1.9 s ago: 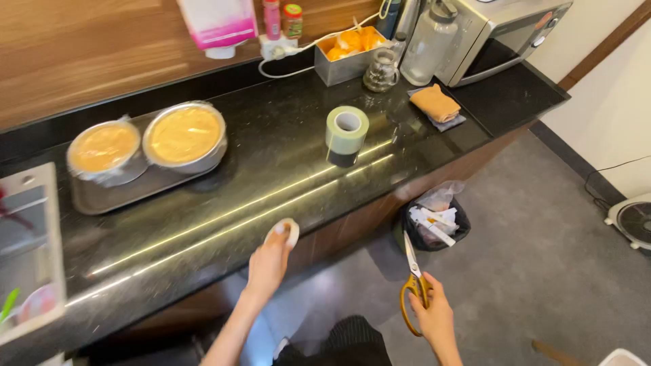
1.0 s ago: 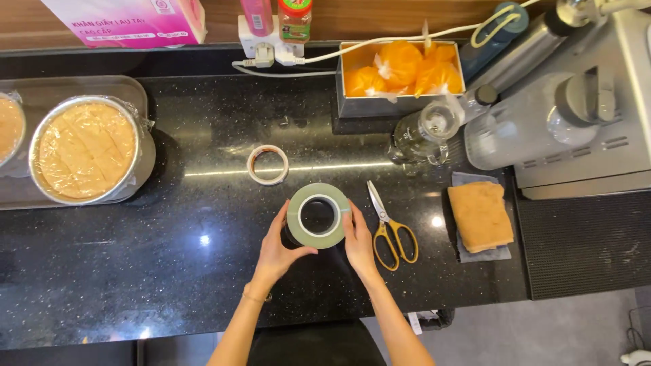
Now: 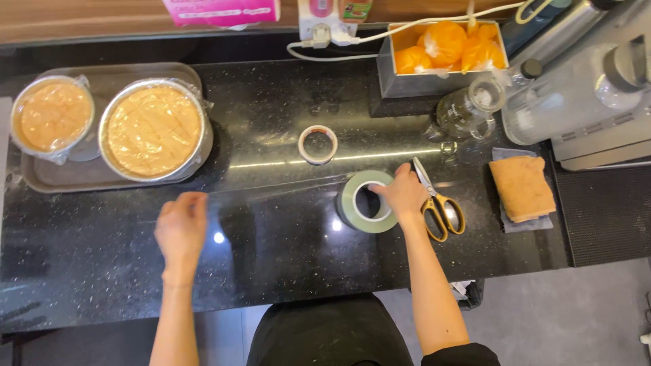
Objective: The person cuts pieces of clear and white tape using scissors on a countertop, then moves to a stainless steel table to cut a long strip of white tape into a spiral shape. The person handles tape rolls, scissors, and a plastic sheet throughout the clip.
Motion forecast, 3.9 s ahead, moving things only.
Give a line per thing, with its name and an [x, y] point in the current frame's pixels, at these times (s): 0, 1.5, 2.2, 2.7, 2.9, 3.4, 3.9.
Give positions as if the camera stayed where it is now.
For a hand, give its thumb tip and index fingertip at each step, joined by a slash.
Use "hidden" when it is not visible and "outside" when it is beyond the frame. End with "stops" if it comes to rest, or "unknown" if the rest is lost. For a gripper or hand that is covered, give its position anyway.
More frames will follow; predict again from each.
yellow-handled scissors: [435, 199] [435, 199] [435, 199] [433, 197] [432, 207] [338, 233] [323, 215]
large greenish clear tape roll: [369, 201] [360, 189] stops
clear plastic strip: [267, 190] [303, 222] [279, 224] [280, 219] [281, 221] [281, 219] [277, 192]
left hand: [202, 198]/[199, 197] [306, 179]/[306, 174] [290, 189]/[293, 176] [287, 185]/[290, 178] [288, 185]/[290, 180] [290, 184]/[292, 177] [292, 163]/[300, 153]
right hand: [370, 188]/[400, 173] [336, 222]/[335, 217] [298, 187]/[301, 181] [444, 229]/[450, 206] [433, 240]/[445, 200] [340, 239]/[327, 241] [328, 211]/[318, 218]

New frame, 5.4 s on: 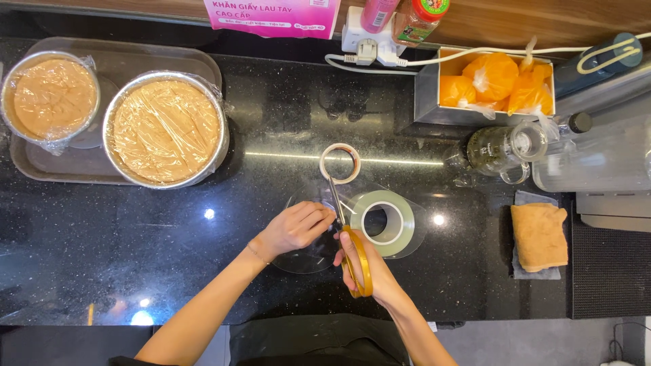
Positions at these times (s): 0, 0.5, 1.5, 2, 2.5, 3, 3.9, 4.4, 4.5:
yellow-handled scissors: [346, 234] [370, 235] [466, 261] stops
large greenish clear tape roll: [382, 223] [382, 223] [372, 221] [376, 259] [385, 276] [385, 276] [385, 276] [380, 254] [383, 253]
clear plastic strip: [303, 236] [314, 239] [285, 90] [315, 96] stops
left hand: [322, 223]/[330, 213] [319, 215]/[326, 206] [252, 90]/[257, 75] [368, 218]/[392, 185] [416, 259]/[446, 230] outside [471, 349]/[503, 349] [378, 208]/[375, 204] [368, 199]/[368, 199]
right hand: [346, 231]/[335, 238] [369, 236]/[359, 226] [387, 227]/[402, 219] [390, 263]/[407, 241] outside unknown

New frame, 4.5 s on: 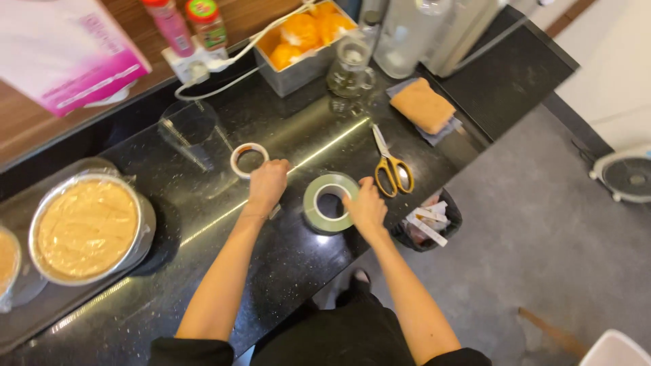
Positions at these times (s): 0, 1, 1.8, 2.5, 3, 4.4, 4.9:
yellow-handled scissors: [389, 161] [389, 161] [389, 161] [389, 161] [390, 159] [282, 208] [284, 211]
large greenish clear tape roll: [332, 202] [308, 177] stops
clear plastic strip: hidden [302, 263] [286, 228] [244, 248] [244, 246] [231, 224] [230, 230]
left hand: [283, 170]/[285, 171] [345, 284]/[353, 272] [262, 183]/[263, 179] [232, 205]/[236, 192] [231, 200]/[232, 193] [229, 193]/[229, 182] [240, 210]/[238, 197]
right hand: [343, 196]/[363, 182] [327, 250]/[319, 230] [290, 202]/[289, 200] [247, 198]/[253, 197] [391, 180]/[402, 160] [275, 195]/[275, 213] [272, 198]/[277, 218]

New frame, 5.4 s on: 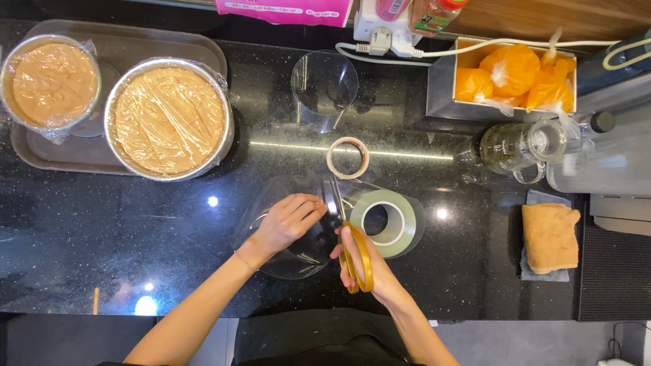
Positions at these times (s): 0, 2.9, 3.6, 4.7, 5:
yellow-handled scissors: [347, 232] [468, 254] stops
small white tape roll: [348, 158] [348, 158] [348, 158] [348, 158] [342, 146]
clear plastic strip: [285, 230] hidden hidden [300, 227] [300, 227]
right hand: [349, 228]/[336, 233] outside outside [425, 189]/[424, 181] [340, 164]/[343, 143]

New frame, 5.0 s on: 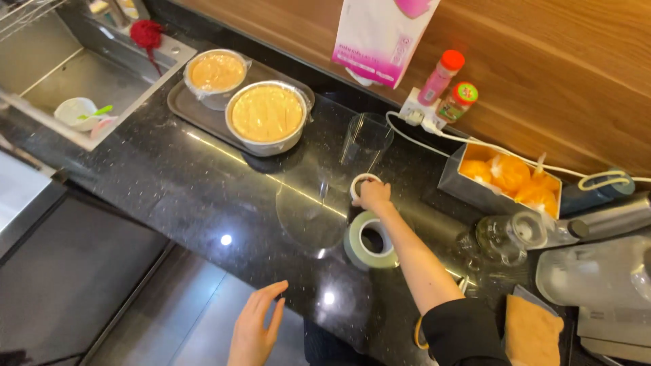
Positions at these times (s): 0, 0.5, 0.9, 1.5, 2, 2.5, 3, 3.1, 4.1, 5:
yellow-handled scissors: [423, 331] [423, 331] [423, 331] [423, 331] [423, 331] [423, 331] [423, 331] [423, 331] outside outside
small white tape roll: [364, 187] [458, 193] [447, 324] [531, 347] [504, 299] [527, 328] outside outside [452, 349] [448, 353]
large greenish clear tape roll: [371, 240] [379, 240] [372, 244] [458, 228] stops
left hand: [281, 301]/[281, 284] [396, 238]/[423, 208] [385, 227]/[392, 214] [489, 234]/[486, 217] [484, 281]/[490, 262] [515, 325]/[535, 312] [509, 323]/[517, 317] [510, 336]/[523, 324] outside/[490, 306] outside/[505, 334]
right hand: [357, 200]/[366, 186] [452, 211]/[454, 205] [454, 343]/[457, 332] outside/[550, 354] [520, 328]/[512, 305] [540, 356]/[522, 332] outside/[535, 362] outside outside outside

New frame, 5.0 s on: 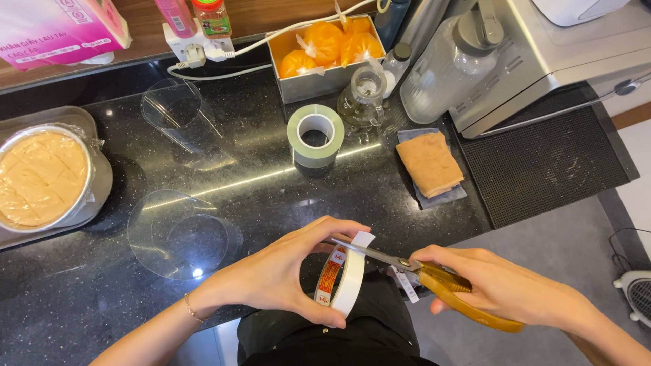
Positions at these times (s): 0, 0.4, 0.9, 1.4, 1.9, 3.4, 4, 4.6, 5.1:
yellow-handled scissors: [422, 270] [443, 279] [489, 291] [456, 290] [424, 290] [378, 202] stops
small white tape roll: [342, 279] [358, 302] [376, 330] [366, 281] [345, 286] [311, 235] stops
clear plastic strip: [178, 234] [178, 234] [178, 234] [178, 234] [178, 234] [178, 234] [195, 244] [102, 287] [30, 308]
small white tape piece: [363, 239] [363, 223] [370, 245] [369, 198] [355, 201] [232, 215] [143, 246] [56, 244] [7, 202]
small white tape piece: hidden hidden hidden hidden [366, 250] [267, 210] [226, 198] [168, 198] [112, 198]
left hand: [340, 323]/[365, 229] [365, 329]/[355, 222] [391, 364]/[359, 242] [374, 302]/[357, 192] [345, 306]/[347, 194] [236, 258]/[231, 214] [182, 246]/[140, 249] [109, 287]/[43, 247] [68, 257]/[2, 202]
right hand: [437, 295]/[409, 266] [441, 326]/[432, 249] [483, 324]/[467, 265] [460, 340]/[433, 266] [433, 335]/[410, 277] [321, 217]/[314, 214] [226, 231]/[234, 203] [180, 245]/[190, 202] [122, 247]/[132, 199]

